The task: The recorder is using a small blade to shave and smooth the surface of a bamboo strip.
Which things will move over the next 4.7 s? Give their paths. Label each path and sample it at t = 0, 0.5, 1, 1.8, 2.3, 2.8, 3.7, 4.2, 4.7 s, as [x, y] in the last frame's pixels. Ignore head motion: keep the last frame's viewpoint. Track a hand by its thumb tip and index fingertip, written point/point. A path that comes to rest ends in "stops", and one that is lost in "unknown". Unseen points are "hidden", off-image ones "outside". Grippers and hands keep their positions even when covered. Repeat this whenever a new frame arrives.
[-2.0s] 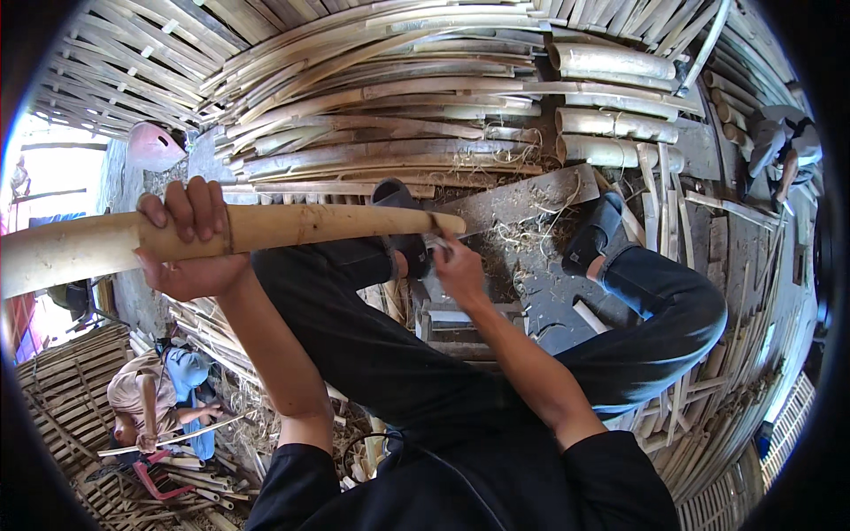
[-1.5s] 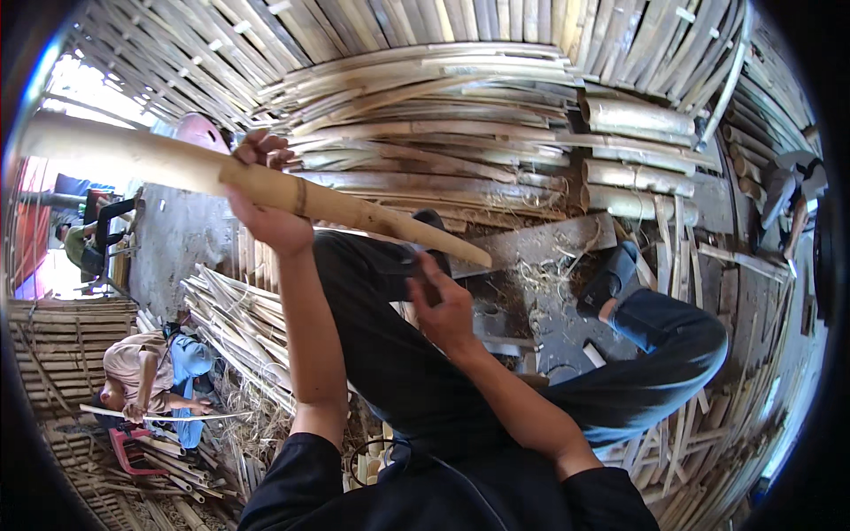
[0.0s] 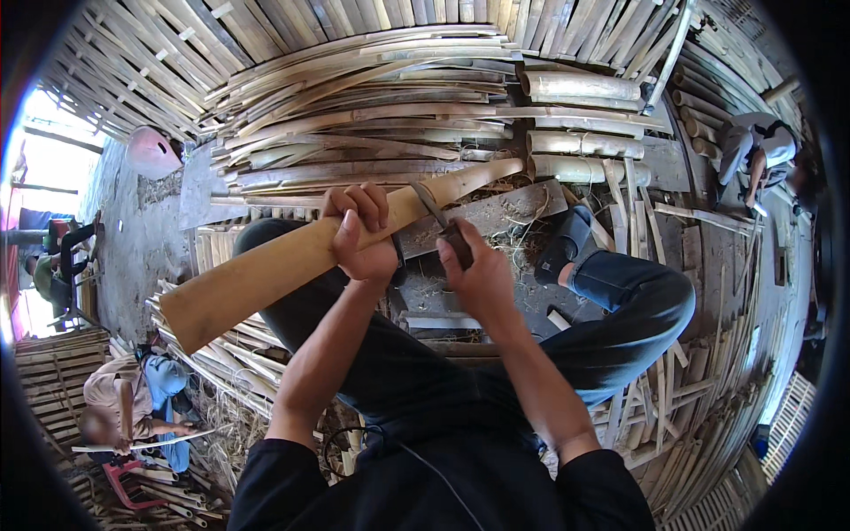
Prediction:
long wide bamboo strip: [392, 211] [382, 234] [385, 230] [380, 214] [387, 215] [382, 217] [392, 199] [355, 188] [369, 196]
curved knife with wooden handle: [442, 222] [434, 236] [466, 235] [466, 222] [451, 236] [443, 243] [459, 200] [481, 193] [438, 214]
left hand: [351, 214]/[352, 221] [359, 234]/[367, 235] [348, 236]/[367, 233] [316, 216]/[348, 221] [325, 220]/[353, 220] [318, 210]/[347, 214] [338, 207]/[351, 213] [301, 199]/[301, 164] [287, 236]/[302, 225]
right hand: [443, 244]/[458, 222] [444, 249]/[462, 225] [461, 258]/[477, 237] [456, 245]/[472, 224] [451, 254]/[459, 230] [448, 266]/[457, 234] [461, 216]/[469, 194] [479, 214]/[482, 211] [445, 252]/[452, 216]

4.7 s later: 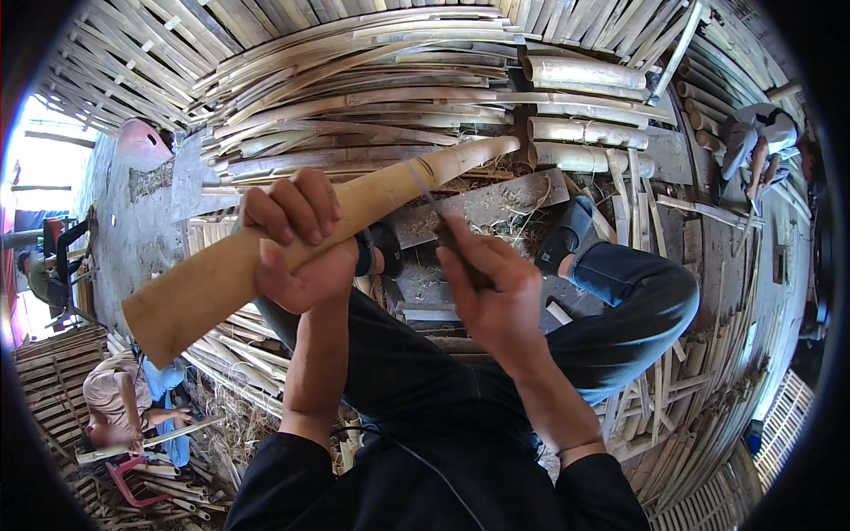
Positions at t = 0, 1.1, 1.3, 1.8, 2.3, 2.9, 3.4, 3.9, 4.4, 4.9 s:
long wide bamboo strip: [361, 200] [391, 236] [376, 216] [377, 218] [385, 228] [387, 240] [411, 243] [418, 233] [415, 235] [393, 228]
curved knife with wooden handle: [437, 212] [489, 221] [459, 215] [479, 219] [445, 215] [496, 209] [483, 204] [485, 213] [484, 214] [474, 223]
left hand: [271, 252]/[288, 234] [341, 312]/[340, 289] [304, 269]/[312, 253] [319, 287]/[320, 266] [338, 305]/[332, 281] [352, 316]/[337, 294] [383, 343]/[359, 313] [392, 368]/[362, 320] [383, 364]/[357, 317] [337, 330]/[324, 295]
right hand: [445, 253]/[452, 215] [491, 246]/[498, 219] [471, 240]/[470, 213] [482, 249]/[481, 226] [461, 240]/[463, 214] [499, 241]/[498, 219] [489, 222]/[486, 193] [495, 240]/[495, 216] [505, 239]/[503, 214] [476, 253]/[484, 222]

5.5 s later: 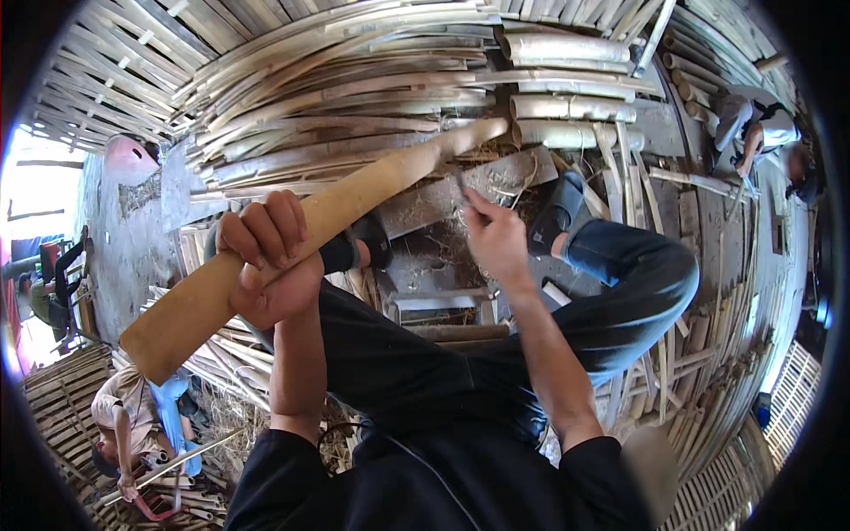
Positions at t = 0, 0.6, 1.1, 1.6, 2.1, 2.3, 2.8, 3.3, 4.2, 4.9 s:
long wide bamboo strip: [340, 204] [298, 205] [294, 203] [297, 198] [293, 199] [299, 202] [297, 203] [300, 190] [284, 195] [311, 215]
curved knife with wooden handle: [464, 190] [429, 161] [415, 160] [410, 145] [399, 153] [391, 162] [450, 116] [457, 150] [423, 182] [453, 190]
left hand: [258, 280]/[258, 264] [231, 253]/[239, 247] [235, 267]/[240, 252] [242, 273]/[245, 255] [237, 273]/[243, 256] [249, 277]/[251, 260] [248, 283]/[244, 262] [241, 265]/[241, 245] [204, 201]/[225, 224] [231, 245]/[264, 253]
right hand: [463, 213]/[470, 187] [429, 170]/[436, 208] [407, 175]/[427, 215] [411, 145]/[419, 188] [405, 148]/[424, 190] [396, 164]/[425, 207] [451, 107]/[464, 153] [461, 147]/[463, 184] [412, 221]/[430, 195] [446, 213]/[460, 191]

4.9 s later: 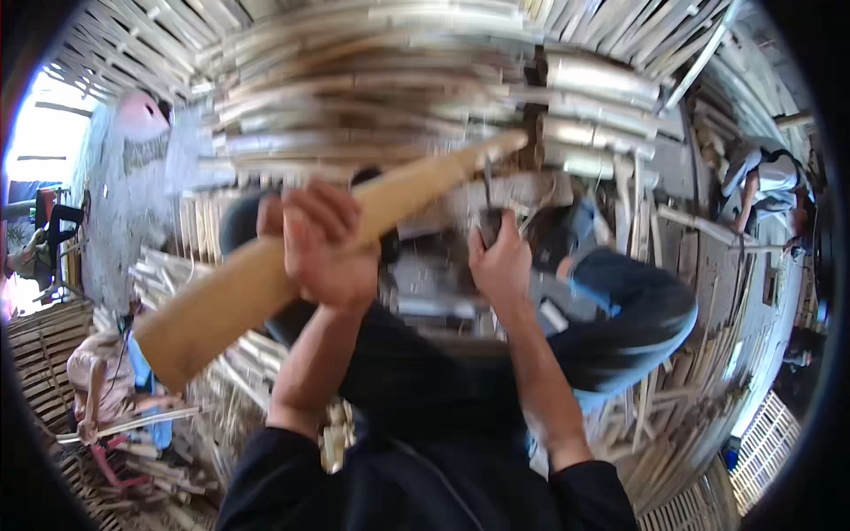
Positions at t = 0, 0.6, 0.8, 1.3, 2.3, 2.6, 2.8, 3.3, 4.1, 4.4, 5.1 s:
long wide bamboo strip: [377, 204] [413, 206] [408, 207] [433, 205] [380, 194] [363, 187] [437, 125] [633, 71] [363, 142] [335, 154] [338, 151]
curved knife with wooden handle: [489, 202] [480, 204] [496, 190] [506, 198] [519, 195] [521, 151] [577, 104] [745, 72] [534, 87] [607, 102] [594, 111]
left hand: [282, 220]/[312, 235] [324, 241]/[346, 244] [320, 255]/[340, 253] [358, 276]/[366, 256] [288, 245]/[295, 233] [210, 336]/[217, 304] [223, 290]/[231, 248] [522, 266]/[535, 251] [273, 83]/[293, 97] [235, 103]/[256, 112] [247, 94]/[270, 105]
right hand: [479, 224]/[495, 204] [478, 231]/[489, 215] [478, 227]/[492, 211] [498, 228]/[513, 213] [499, 193]/[499, 190] [497, 155]/[496, 152] [579, 73]/[567, 62] [675, 58]/[690, 46] [508, 122]/[522, 109] [583, 105]/[591, 104] [577, 120]/[581, 116]

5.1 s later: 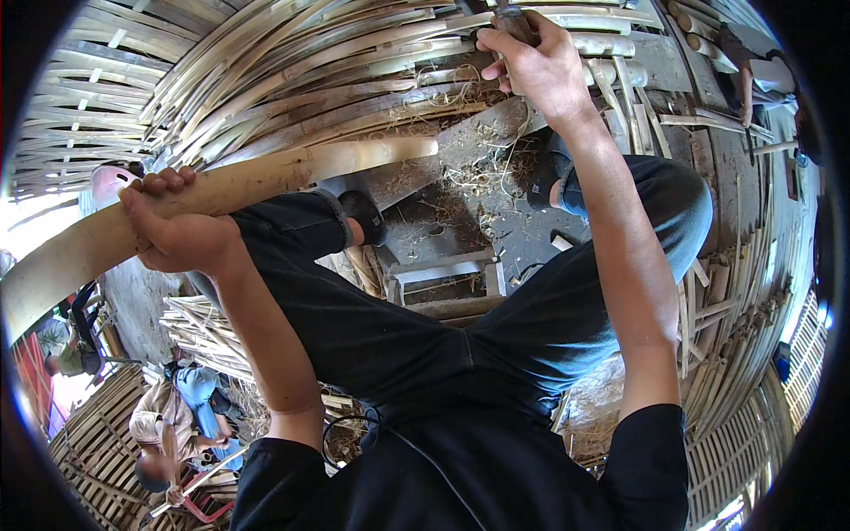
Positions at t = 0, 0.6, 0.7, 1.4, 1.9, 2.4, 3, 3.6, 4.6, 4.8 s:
long wide bamboo strip: [222, 190] [197, 202] [198, 212] [200, 235] [134, 226] [151, 216] [144, 198] [137, 182] [161, 195] [141, 217]
curved knife with wooden handle: [506, 13] [483, 27] [480, 29] [450, 122] [430, 136] [458, 127] [460, 72] [444, 48] [427, 171] [446, 83]
left hand: [121, 195]/[146, 188] [110, 237]/[130, 184] [110, 263]/[116, 212] [147, 290]/[121, 260] [177, 209]/[154, 190] [200, 194]/[169, 181] [194, 160]/[168, 179] [187, 143]/[168, 163] [217, 170]/[172, 183] [208, 167]/[161, 190]
right hand: [485, 32]/[495, 25] [474, 56]/[486, 54] [473, 61]/[486, 56] [440, 133]/[459, 134] [434, 166]/[446, 162] [456, 155]/[474, 152] [449, 112]/[462, 119] [414, 113]/[432, 95] [427, 200]/[441, 196] [440, 145]/[453, 138]

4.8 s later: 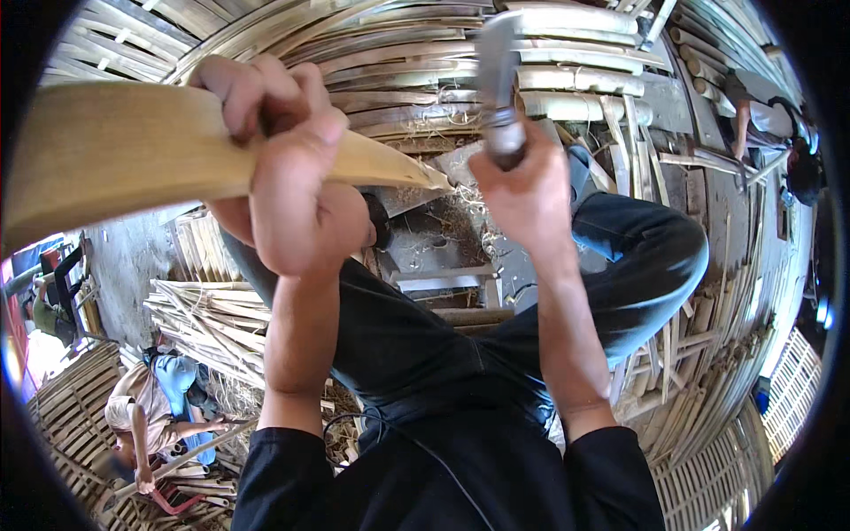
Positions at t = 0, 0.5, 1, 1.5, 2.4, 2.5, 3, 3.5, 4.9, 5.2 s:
long wide bamboo strip: [232, 154] [234, 187] [230, 193] [221, 208] [203, 205] [210, 196] [207, 202] [196, 172] [219, 152] [231, 134]
curved knife with wooden handle: [499, 106] [479, 88] [514, 85] [494, 135] [494, 178] [492, 176] [493, 134] [530, 126] [473, 151] [487, 171]
left hand: [329, 124]/[267, 132] [348, 157]/[214, 67] [310, 167]/[187, 95] [323, 190]/[244, 171] [280, 171]/[235, 173] [283, 163]/[240, 168] [286, 173]/[236, 170] [274, 139]/[238, 154] [282, 129]/[252, 136] [300, 115]/[256, 130]
right hand: [486, 160]/[498, 155] [483, 131]/[484, 127] [503, 136]/[501, 149] [459, 165]/[463, 169] [495, 197]/[492, 204] [492, 195]/[492, 203] [490, 155]/[493, 167] [472, 146]/[475, 157] [478, 151]/[483, 172] [492, 178]/[508, 192]

